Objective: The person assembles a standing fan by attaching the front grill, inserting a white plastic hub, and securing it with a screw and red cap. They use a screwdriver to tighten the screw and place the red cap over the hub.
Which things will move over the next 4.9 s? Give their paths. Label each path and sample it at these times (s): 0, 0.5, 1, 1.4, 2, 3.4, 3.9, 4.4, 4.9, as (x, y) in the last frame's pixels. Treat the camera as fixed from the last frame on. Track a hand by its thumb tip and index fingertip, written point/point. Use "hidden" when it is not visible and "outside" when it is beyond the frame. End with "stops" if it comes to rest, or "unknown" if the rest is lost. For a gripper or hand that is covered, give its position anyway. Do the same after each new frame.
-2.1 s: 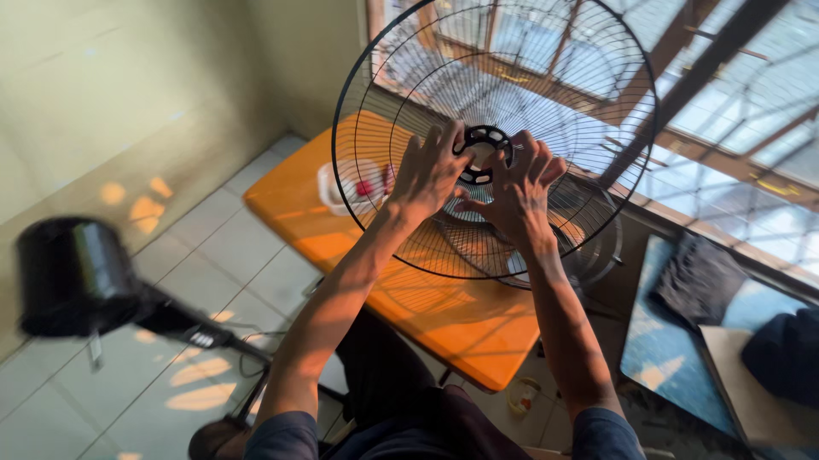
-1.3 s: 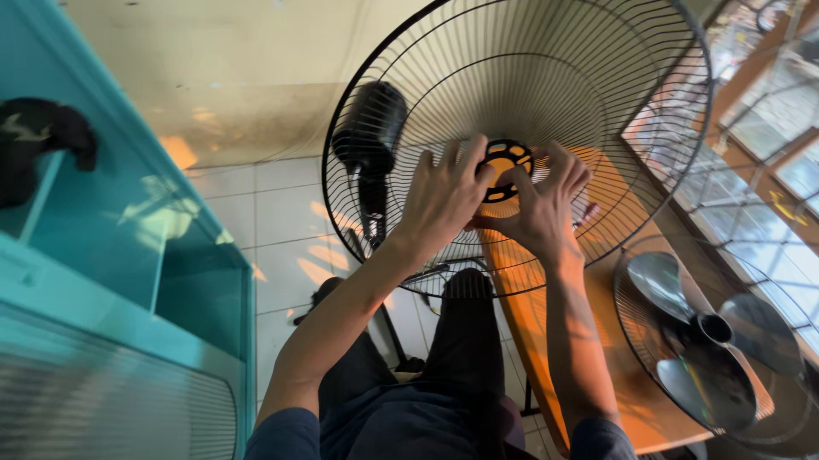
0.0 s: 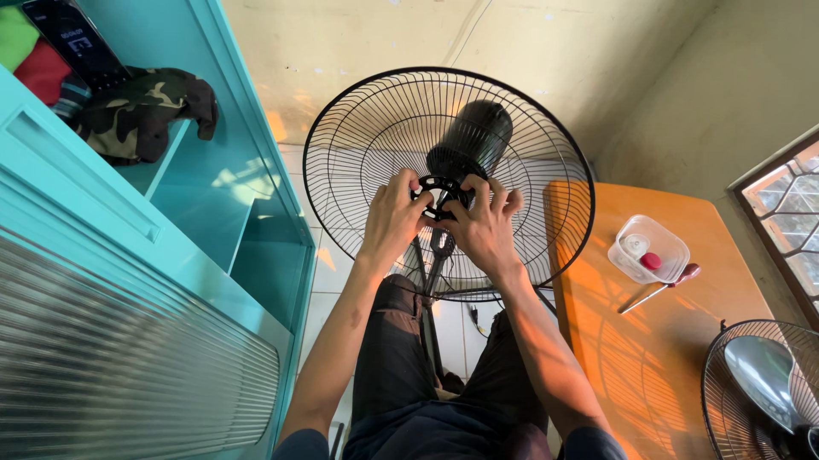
round black wire fan grill with open centre ring: (443, 194) (460, 193) (479, 186) (476, 186) (454, 184) (444, 161) (461, 168) (463, 158) (465, 154)
left hand: (425, 218)/(425, 198) (434, 208)/(448, 199) (466, 204)/(471, 195) (465, 203)/(469, 190) (443, 202)/(448, 188) (432, 187)/(437, 174) (444, 192)/(453, 175) (441, 178)/(443, 156) (443, 162)/(435, 137)
right hand: (436, 224)/(449, 208) (451, 215)/(465, 198) (470, 211)/(485, 195) (467, 206)/(483, 194) (447, 202)/(461, 191) (442, 180)/(451, 170) (452, 194)/(468, 178) (450, 190)/(469, 174) (453, 182)/(471, 168)

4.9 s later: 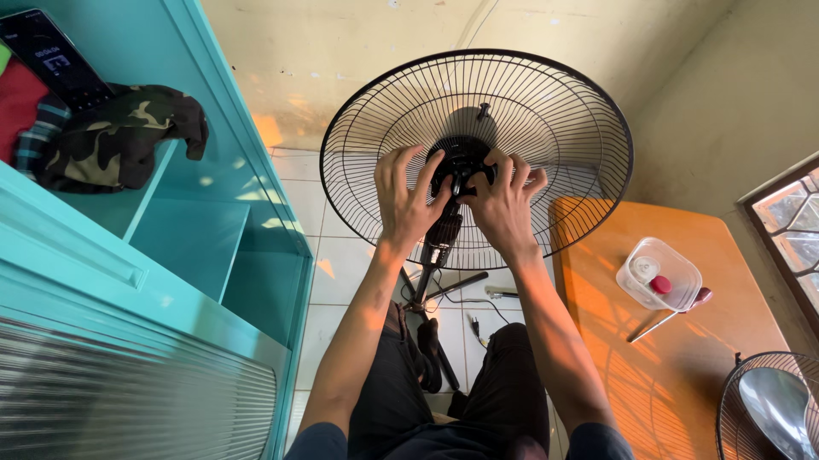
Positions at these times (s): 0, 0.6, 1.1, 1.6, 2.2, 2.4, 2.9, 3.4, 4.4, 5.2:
round black wire fan grill with open centre ring: (470, 169) (465, 160) (468, 153) (473, 144) (474, 145) (471, 148) (467, 150) stops
left hand: (446, 177)/(438, 152) (447, 167)/(439, 140) (449, 163)/(441, 133) (452, 150)/(448, 125) (459, 167)/(469, 147) (460, 169)/(472, 154) (458, 172)/(462, 161) (458, 176)/(464, 163) (442, 161)/(445, 131) (435, 170)/(431, 140)
right hand: (456, 197)/(476, 182) (457, 194)/(474, 179) (456, 190)/(473, 169) (465, 187)/(482, 162) (463, 185)/(483, 156) (461, 190)/(480, 161) (460, 196)/(473, 163) (459, 198)/(472, 163) (477, 172)/(483, 140) (455, 181)/(483, 133)

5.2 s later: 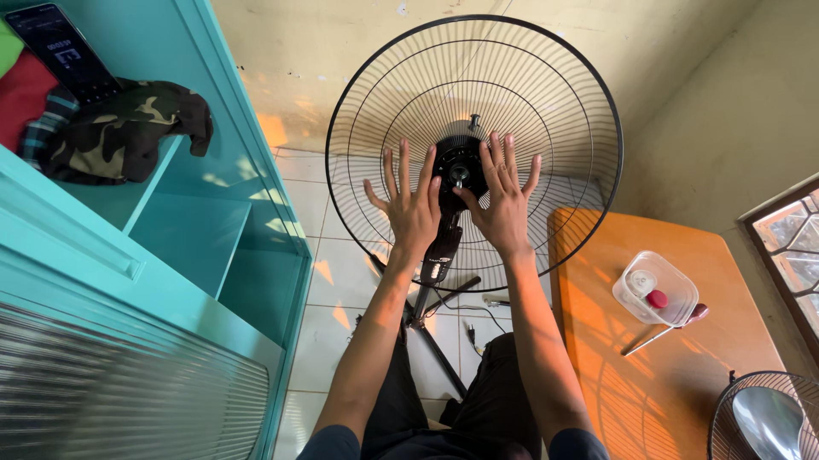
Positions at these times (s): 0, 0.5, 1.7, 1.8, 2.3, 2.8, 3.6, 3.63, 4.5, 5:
left hand: (437, 179)/(433, 149) (437, 174)/(431, 146) (451, 170)/(451, 157) (454, 165)/(450, 155) (456, 163)/(448, 155) (450, 165)/(442, 157) (444, 199)/(440, 176) (444, 200)/(440, 177) (437, 198)/(426, 171) (444, 205)/(433, 179)
right hand: (456, 190)/(485, 144) (451, 212)/(493, 159) (477, 176)/(485, 166) (479, 174)/(486, 168) (479, 171)/(489, 166) (477, 169)/(480, 160) (469, 194)/(474, 167) (467, 195)/(474, 168) (455, 208)/(468, 183) (467, 204)/(476, 180)

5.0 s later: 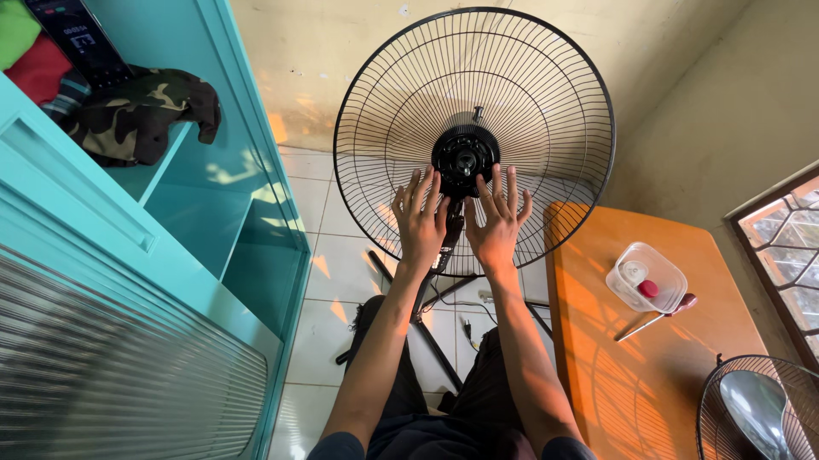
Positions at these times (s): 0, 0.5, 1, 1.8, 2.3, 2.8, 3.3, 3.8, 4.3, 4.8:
round black wire fan grill with open centre ring: (468, 153) (470, 157) (469, 174) (472, 211) (473, 210) (471, 188) (473, 188) (476, 190) (473, 197) (471, 200)
left hand: (447, 199)/(437, 174) (441, 200)/(441, 181) (454, 210)/(453, 199) (472, 231)/(470, 215) (463, 236)/(463, 208) (453, 211)/(463, 187) (459, 212)/(465, 190) (470, 222)/(468, 193) (476, 227)/(474, 202) (477, 236)/(469, 208)
right hand: (470, 199)/(479, 175) (471, 205)/(477, 186) (487, 220)/(485, 203) (478, 237)/(488, 210) (480, 241)/(486, 210) (481, 214)/(482, 185) (487, 218)/(491, 196) (470, 225)/(487, 195) (482, 231)/(489, 206) (483, 238)/(488, 212)

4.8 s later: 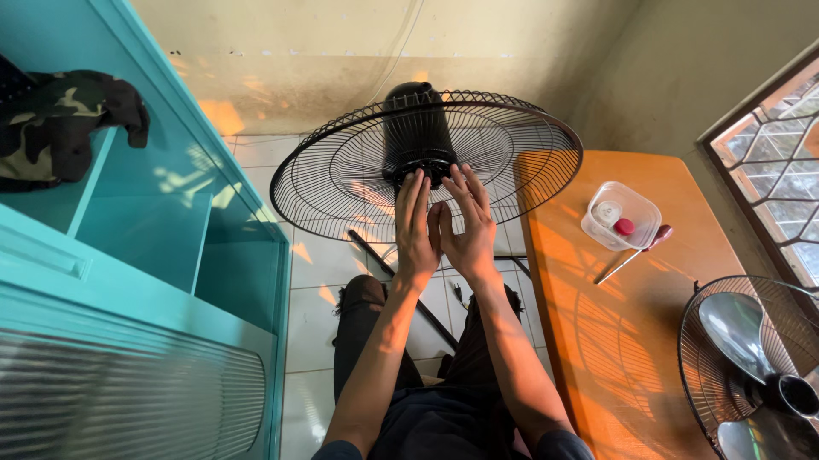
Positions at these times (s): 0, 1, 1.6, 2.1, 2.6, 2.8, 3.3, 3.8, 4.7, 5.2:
round black wire fan grill with open centre ring: (425, 170) (426, 193) (423, 204) (422, 205) (458, 223) (496, 216) (589, 227) (615, 236) (530, 190) (511, 194)
left hand: (439, 206)/(424, 178) (421, 219)/(419, 199) (420, 222)/(420, 207) (405, 213)/(405, 214) (441, 226)/(446, 223) (465, 209)/(498, 192) (558, 210)/(596, 187) (596, 214)/(619, 196) (520, 181)/(532, 157) (503, 185)/(510, 165)
right hand: (444, 207)/(444, 179) (441, 220)/(440, 200) (443, 216)/(446, 197) (428, 198)/(450, 196) (469, 221)/(496, 213) (510, 215)/(542, 197) (593, 225)/(625, 203) (629, 238)/(656, 220) (644, 267)/(646, 262) (575, 243)/(598, 227)

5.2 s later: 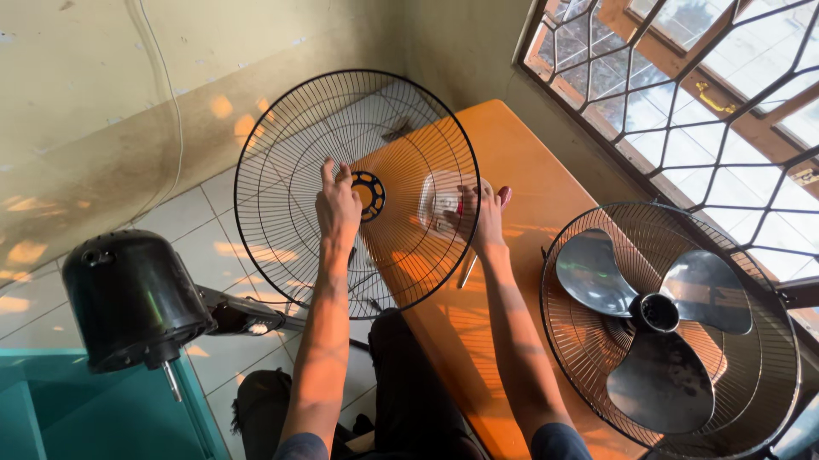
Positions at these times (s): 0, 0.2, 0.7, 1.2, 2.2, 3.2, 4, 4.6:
round black wire fan grill with open centre ring: (361, 195) (361, 197) (366, 198) (375, 197) (383, 213) (413, 258) (219, 382) (179, 342)
white plastic hub nut: (447, 204) (447, 204) (457, 202) (529, 202) (554, 223) hidden hidden hidden
left hand: (347, 191)/(342, 166) (347, 194)/(342, 171) (352, 195)/(347, 170) (362, 191)/(357, 164) (366, 203)/(365, 174) (392, 238)/(394, 197) (194, 373)/(151, 385) (165, 344)/(121, 346)
right hand: (448, 214)/(460, 186) (445, 213)/(456, 187) (454, 223)/(470, 195) (508, 206)/(540, 190) (530, 205)/(553, 191) (420, 272)/(449, 244) (236, 357)/(229, 356) (200, 327)/(191, 323)

